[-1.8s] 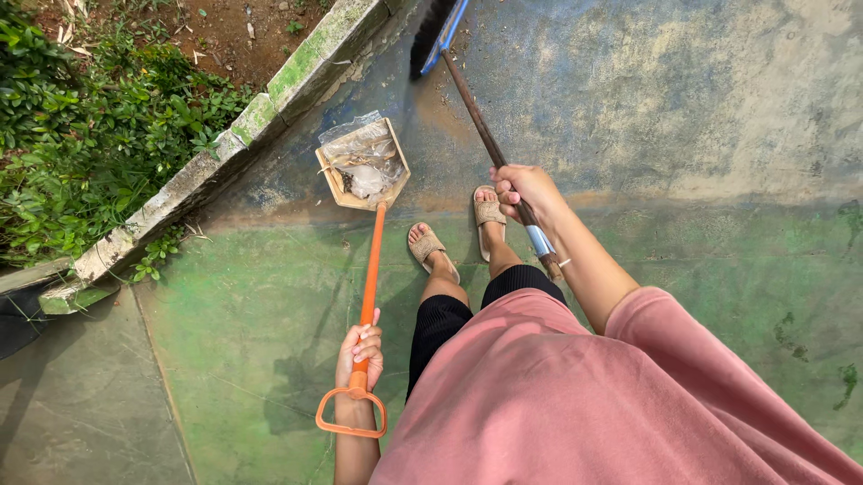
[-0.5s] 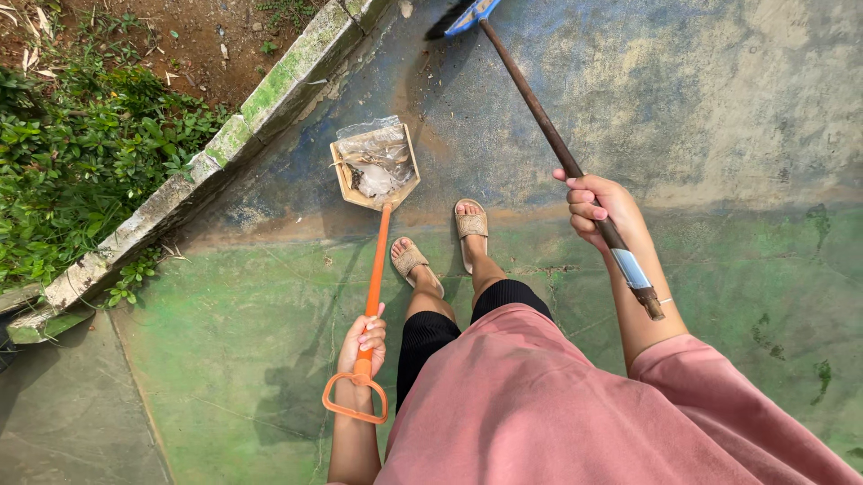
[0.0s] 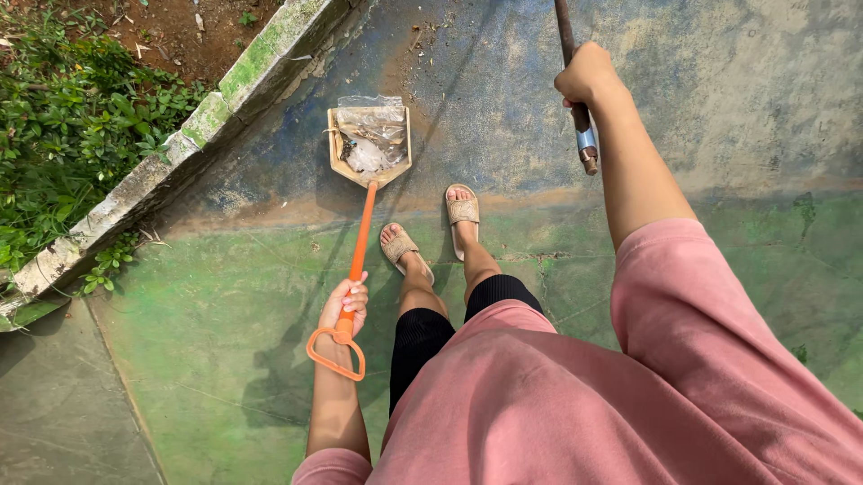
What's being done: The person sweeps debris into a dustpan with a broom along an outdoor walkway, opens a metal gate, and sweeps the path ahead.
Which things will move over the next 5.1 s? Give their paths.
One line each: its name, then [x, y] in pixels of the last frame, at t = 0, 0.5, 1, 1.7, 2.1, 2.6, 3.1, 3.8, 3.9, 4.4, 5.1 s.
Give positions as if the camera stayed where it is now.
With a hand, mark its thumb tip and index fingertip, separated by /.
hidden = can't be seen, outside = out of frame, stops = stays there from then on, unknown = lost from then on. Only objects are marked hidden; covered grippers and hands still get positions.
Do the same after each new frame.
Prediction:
dustpan with long orange handle: [369, 151] [372, 161] [364, 171] [333, 177] [347, 175] [348, 171] [339, 186] [331, 198] [329, 201] [324, 211] [320, 222]
blue broom with wooden handle: [568, 40] [532, 106] [510, 193] [449, 204] [471, 144] [449, 237] [428, 231] [492, 136] [480, 129] [416, 265] [394, 245]
left hand: [354, 281]/[364, 273] [356, 266]/[361, 264] [348, 254]/[347, 257] [316, 267]/[314, 268] [328, 256]/[327, 257] [334, 234]/[334, 235] [333, 259]/[332, 264] [325, 290]/[330, 292] [326, 290]/[330, 293] [326, 277]/[327, 282] [329, 295]/[332, 298]
right hand: [566, 81]/[573, 77] [550, 153]/[548, 132] [550, 275]/[550, 239] [466, 269]/[468, 242] [485, 192]/[494, 185] [494, 306]/[493, 271] [462, 277]/[465, 265] [507, 178]/[514, 170] [488, 167]/[494, 160] [462, 311]/[458, 284] [439, 283]/[437, 266]

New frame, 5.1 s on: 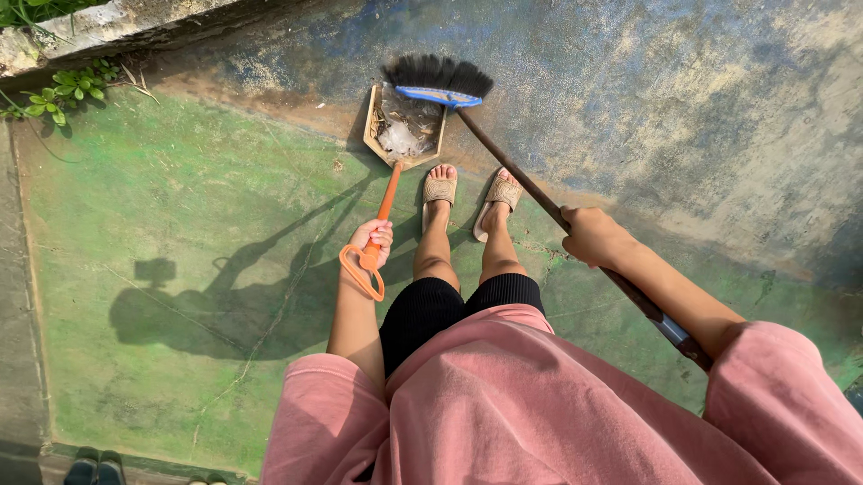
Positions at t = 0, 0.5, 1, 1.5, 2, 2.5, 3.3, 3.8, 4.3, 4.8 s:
dustpan with long orange handle: [403, 135] [364, 121] [244, 123] [240, 112] [314, 75] [388, 55] [433, 82] [470, 104] [457, 88] [448, 98]
blue broom with wooden handle: [529, 186] [567, 172] [400, 209] [432, 224] [565, 205] [587, 211] [671, 173] [617, 137] [645, 129] [617, 171]
left hand: [384, 219]/[385, 223] [340, 270]/[355, 260] [267, 316]/[281, 295] [257, 301]/[272, 280] [302, 273]/[317, 254] [347, 253]/[364, 237] [382, 236]/[390, 228] [428, 186]/[425, 190] [430, 172]/[429, 176] [416, 184]/[418, 189]
right hand: [574, 240]/[566, 222] [615, 263]/[599, 241] [428, 245]/[425, 243] [475, 276]/[466, 258] [593, 267]/[585, 261] [619, 269]/[609, 251] [702, 253]/[694, 230] [630, 194]/[629, 187] [685, 197]/[679, 165] [673, 232]/[655, 193]

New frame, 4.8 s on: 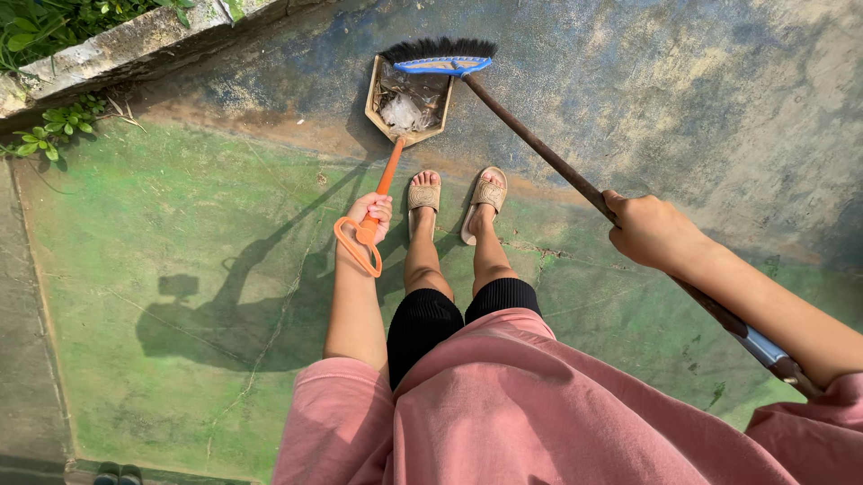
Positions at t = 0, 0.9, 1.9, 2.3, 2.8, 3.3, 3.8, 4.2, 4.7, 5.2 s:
dustpan with long orange handle: [407, 105] [374, 120] [368, 134] [360, 143] [361, 127] [285, 104] [184, 153] [192, 150] [373, 90] [523, 64]
blue broom with wooden handle: [566, 171] [578, 184] [536, 152] [491, 209] [529, 205] [548, 192] [341, 198] [422, 198] [626, 177] [698, 92]
left hand: [383, 193]/[386, 197] [352, 215]/[357, 218] [340, 222]/[340, 226] [344, 222]/[342, 226] [336, 239]/[344, 238] [272, 264]/[289, 252] [203, 329]/[221, 308] [213, 315]/[230, 298] [329, 223]/[343, 217] [474, 138]/[473, 144]
right hand: [624, 230]/[607, 190] [630, 257]/[626, 217] [554, 205]/[558, 185] [530, 258]/[527, 237] [572, 288]/[572, 268] [563, 254]/[557, 242] [367, 237]/[367, 229] [467, 269]/[463, 243] [619, 249]/[624, 245] [705, 147]/[700, 141]

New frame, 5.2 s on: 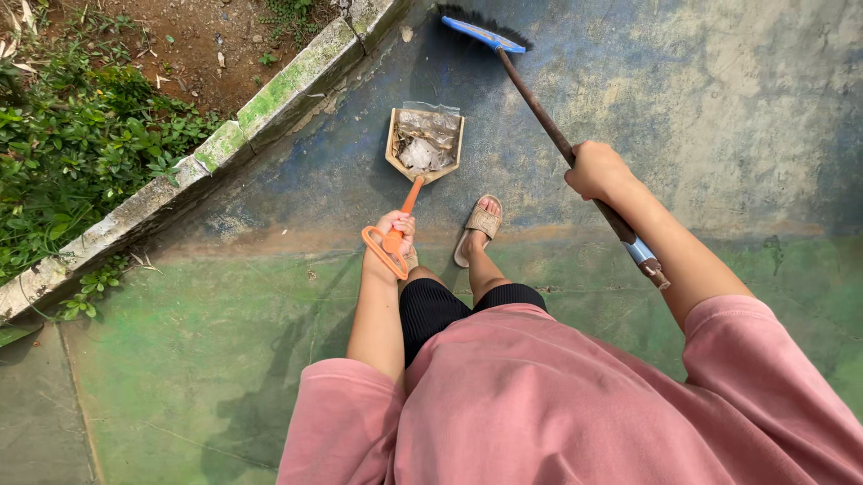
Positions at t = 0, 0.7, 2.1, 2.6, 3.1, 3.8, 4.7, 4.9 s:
dustpan with long orange handle: [423, 145] [444, 118] outside hidden hidden hidden hidden hidden
blue broom with wooden handle: [553, 132] [648, 154] outside outside outside outside hidden hidden
left hand: [406, 211]/[407, 216] [404, 170]/[426, 174] outside outside outside unknown
right hand: [576, 172]/[575, 168] [713, 221]/[703, 206] outside outside outside outside unknown

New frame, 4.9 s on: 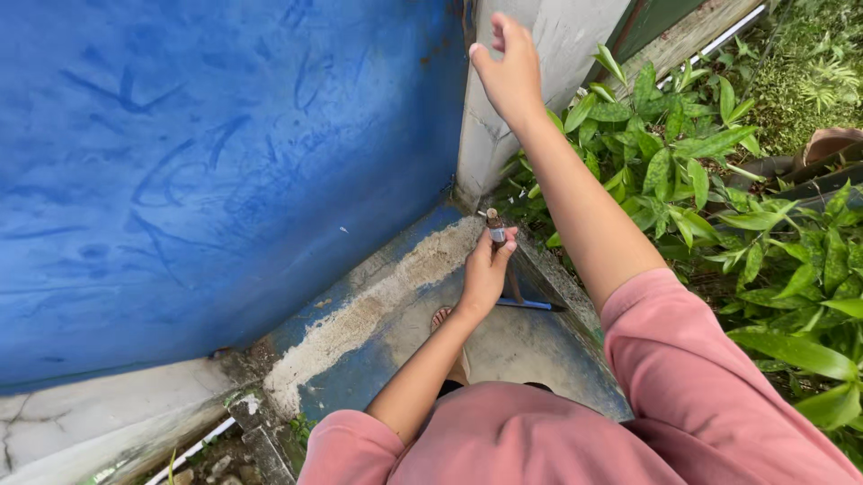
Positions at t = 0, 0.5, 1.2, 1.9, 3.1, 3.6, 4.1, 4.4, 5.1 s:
blue broom with wooden handle: [507, 263] [495, 230] [497, 220] [494, 223] [491, 238] [527, 263] [563, 329] [576, 360] [734, 427]
blue and green metal gate: [236, 175] [236, 175] [236, 175] [236, 175] hidden hidden [309, 229] [341, 255] [364, 331]
left hand: [511, 243]/[510, 237] [493, 200]/[493, 201] [492, 189]/[492, 188] [487, 191]/[487, 190] [489, 203]/[487, 201] [529, 216]/[523, 209] [613, 271]/[607, 253] [658, 306]/[644, 294] [747, 462]/[732, 444]
right hand: [477, 51]/[497, 16] outside outside [443, 1]/outside unknown

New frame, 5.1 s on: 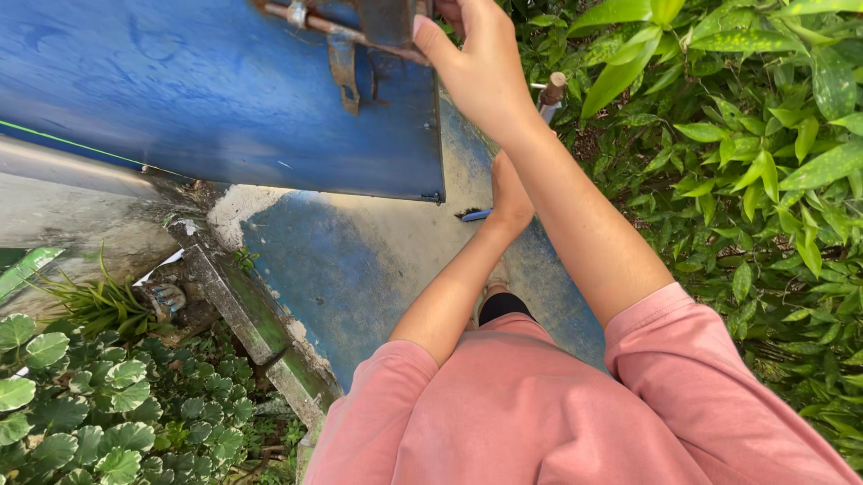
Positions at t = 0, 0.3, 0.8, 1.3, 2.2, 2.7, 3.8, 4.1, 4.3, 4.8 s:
blue broom with wooden handle: [543, 115] [527, 154] [502, 163] [499, 138] [420, 30] [447, 29] outside outside outside outside
blue and green metal gate: [236, 94] [262, 120] [258, 268] [153, 279] stops
left hand: [553, 149]/[545, 140] [539, 156]/[528, 150] [517, 154]/[513, 154] [516, 125]/[507, 122] [333, 80]/[321, 49] [300, 127]/[289, 107] [258, 94]/[247, 81] [262, 103]/[252, 95] [257, 95]/[246, 86] [213, 85]/[205, 73]
right hand: [419, 24]/outside [395, 148]/[407, 95] [408, 337]/[380, 259] [562, 145]/[546, 148] [426, 33]/[423, 30] [476, 35]/[483, 37] outside outside outside outside

